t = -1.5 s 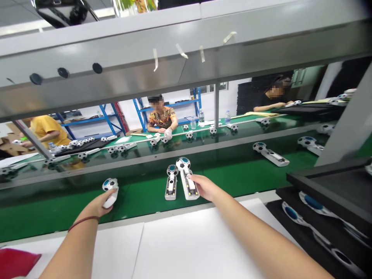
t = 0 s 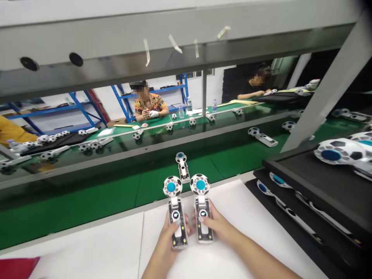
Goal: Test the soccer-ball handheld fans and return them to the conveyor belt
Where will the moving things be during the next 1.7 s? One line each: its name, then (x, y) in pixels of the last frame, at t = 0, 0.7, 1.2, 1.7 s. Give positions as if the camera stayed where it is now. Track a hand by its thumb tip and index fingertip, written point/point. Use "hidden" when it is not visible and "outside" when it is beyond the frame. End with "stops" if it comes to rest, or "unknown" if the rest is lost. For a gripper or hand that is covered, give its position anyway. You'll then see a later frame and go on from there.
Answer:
soccer-ball handheld fan: (202, 208) (200, 218) (195, 220) (196, 229)
left hand: (180, 216)/(181, 213) (184, 217)/(182, 210) (183, 218)/(180, 211) (187, 226)/(180, 209)
right hand: (198, 214)/(197, 203) (197, 222)/(194, 203) (199, 227)/(195, 208) (198, 235)/(195, 202)

